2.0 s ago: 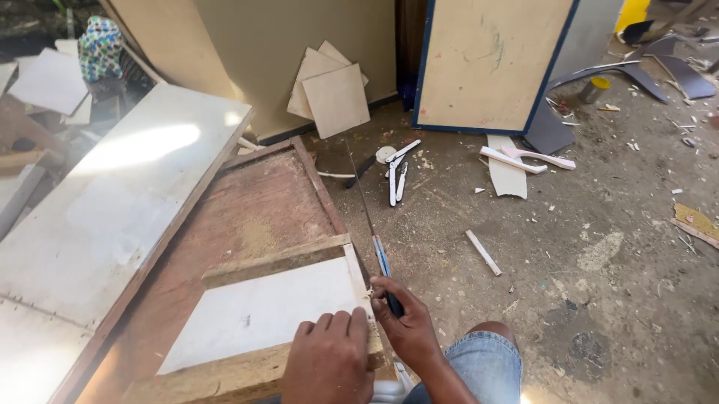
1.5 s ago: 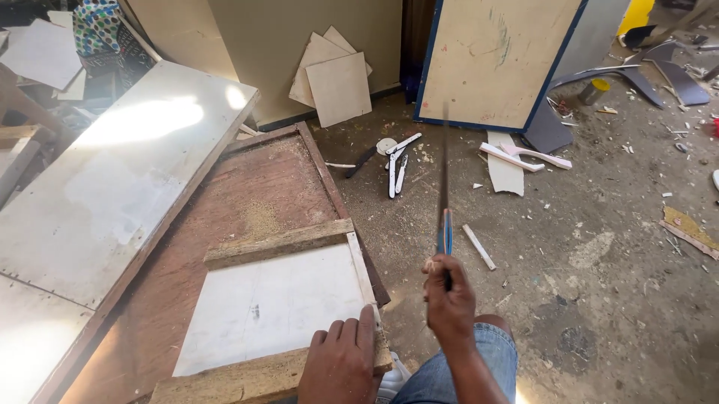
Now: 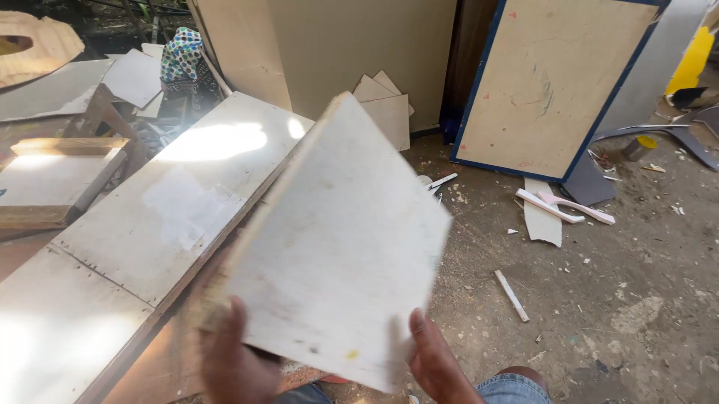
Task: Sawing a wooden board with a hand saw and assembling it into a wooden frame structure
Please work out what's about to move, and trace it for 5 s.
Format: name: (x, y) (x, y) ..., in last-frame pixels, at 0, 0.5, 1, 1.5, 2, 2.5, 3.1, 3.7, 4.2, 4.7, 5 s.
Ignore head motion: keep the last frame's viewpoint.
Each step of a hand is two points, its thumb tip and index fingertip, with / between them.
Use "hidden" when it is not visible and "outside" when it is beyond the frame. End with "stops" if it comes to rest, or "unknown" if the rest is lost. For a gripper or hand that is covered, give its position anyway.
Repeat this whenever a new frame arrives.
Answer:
square white panel with wooden frame: (337, 247) (413, 287) (412, 295) (423, 307) (388, 279) (372, 254) (362, 259) (378, 271) (395, 266) (357, 247) (363, 267)
left hand: (278, 319)/(245, 304) (360, 284)/(371, 276) (345, 288)/(368, 285) (373, 286)/(398, 284) (371, 244)/(374, 238) (373, 245)/(363, 235) (369, 252)/(359, 251) (352, 240)/(352, 236) (351, 247)/(313, 180) (260, 174)/(242, 188) (232, 186)/(255, 199)
right hand: (420, 310)/(396, 294) (480, 326)/(454, 324) unknown

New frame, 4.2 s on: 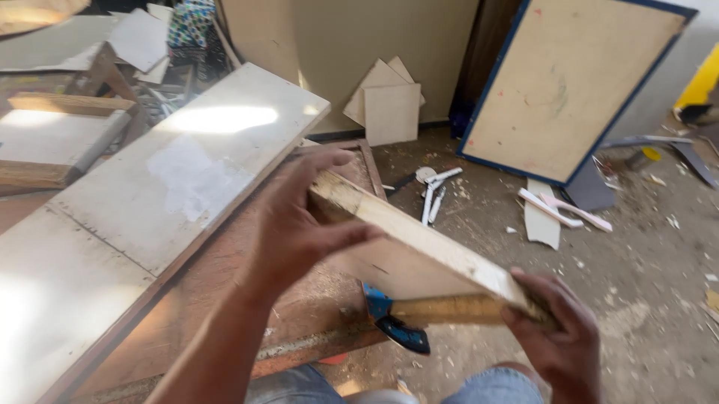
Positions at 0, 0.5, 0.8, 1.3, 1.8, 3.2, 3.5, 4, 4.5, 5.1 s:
square white panel with wooden frame: (416, 256) (371, 234) (374, 255) (377, 261) (371, 275) (298, 189) (298, 188) (337, 203) (292, 199) (243, 245)
left hand: (377, 233)/(343, 160) (280, 150)/(259, 164) (249, 160)/(269, 177) (299, 260)/(296, 239) (291, 311)/(301, 282) (233, 236)/(250, 232) (233, 238)/(249, 232) (261, 252)/(275, 254) (226, 250)/(245, 241) (197, 271)/(208, 274)
right hand: (504, 307)/(517, 275) (477, 307)/(479, 271) (483, 304)/(469, 296) (487, 311)/(477, 296) (463, 335)/(463, 311) (462, 341)/(476, 316) (454, 339)/(458, 314) (443, 243)/(444, 230) (401, 310)/(402, 323) (387, 341)/(392, 324)

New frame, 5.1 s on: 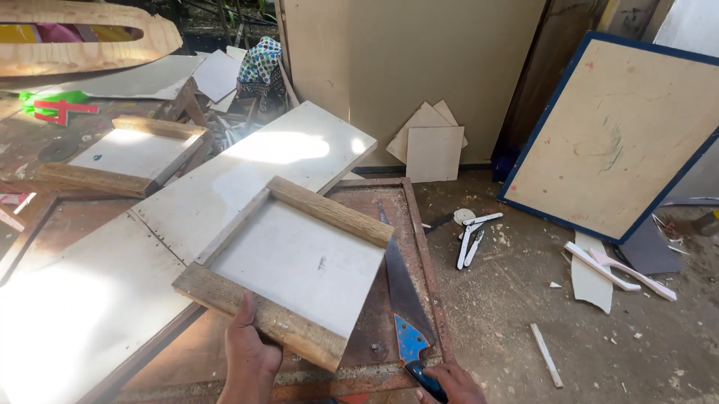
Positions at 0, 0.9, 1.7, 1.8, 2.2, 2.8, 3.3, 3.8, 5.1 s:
square white panel with wooden frame: (292, 267) (341, 330) (340, 330) (341, 329) (358, 323) (355, 328) (353, 330) (354, 330) (327, 311)
left hand: (250, 286)/(258, 290) (263, 314)/(280, 317) (271, 307)/(282, 306) (273, 304)/(283, 305) (245, 289)/(269, 292) (186, 287)/(205, 295) (237, 284)/(251, 291) (238, 288)/(251, 293) (228, 280)/(234, 294)
right hand: (418, 385)/(424, 367) (430, 352)/(435, 328) (406, 365)/(432, 338) (404, 368)/(434, 340) (419, 362)/(436, 342) (415, 364)/(434, 342) (412, 366)/(439, 341) (413, 365)/(434, 341) (388, 378)/(396, 351)

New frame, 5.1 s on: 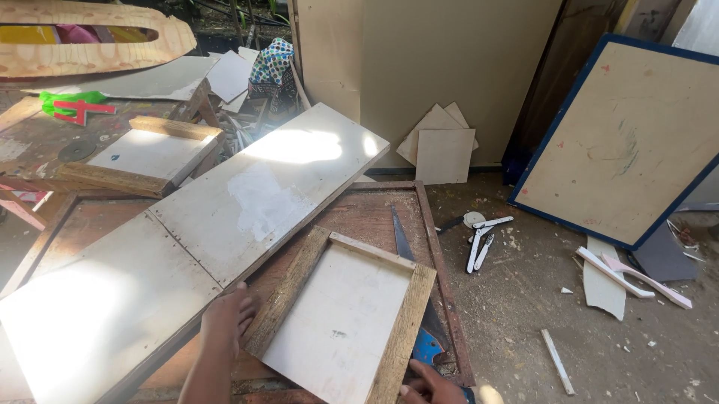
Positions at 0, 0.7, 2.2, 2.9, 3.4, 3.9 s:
square white panel with wooden frame: (342, 318) (346, 318) hidden hidden (445, 318) (441, 319)
long white board: (197, 239) (197, 239) (190, 246) (190, 274) (190, 300) (190, 300)
left hand: (245, 285)/(251, 299) (291, 299)/(269, 291) (182, 291)/(184, 284) unknown
right hand: (403, 387)/(410, 359) (429, 394)/(440, 369) unknown

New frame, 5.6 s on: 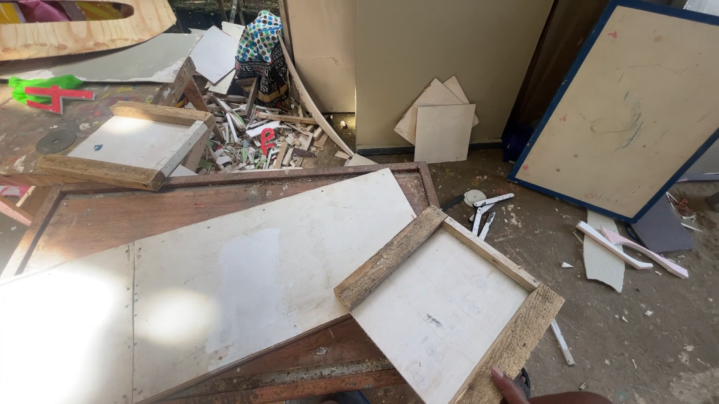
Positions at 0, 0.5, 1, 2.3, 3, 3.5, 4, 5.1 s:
square white panel with wooden frame: hidden hidden (393, 283) (355, 235) (357, 236) (355, 235) (356, 236) (357, 217)

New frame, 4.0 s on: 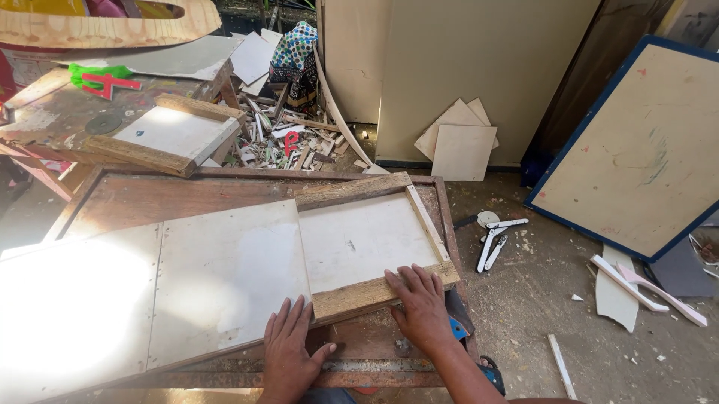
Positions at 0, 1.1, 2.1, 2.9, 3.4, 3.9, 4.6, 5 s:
square white panel with wooden frame: (368, 245) (372, 227) (367, 250) (370, 246) stops
left hand: (334, 345)/(310, 303) (323, 337)/(297, 296) (302, 249)/(290, 243) (336, 328)/(312, 282) (332, 325)/(312, 281) (326, 324)/(304, 285) (325, 323)/(319, 289) (326, 323)/(320, 290)
right hand: (390, 307)/(387, 273) (397, 288)/(394, 259) (378, 308)/(368, 327) (453, 294)/(456, 279) (451, 289)/(456, 276) (451, 291)/(454, 281) (451, 296)/(456, 281) (449, 297)/(455, 279)

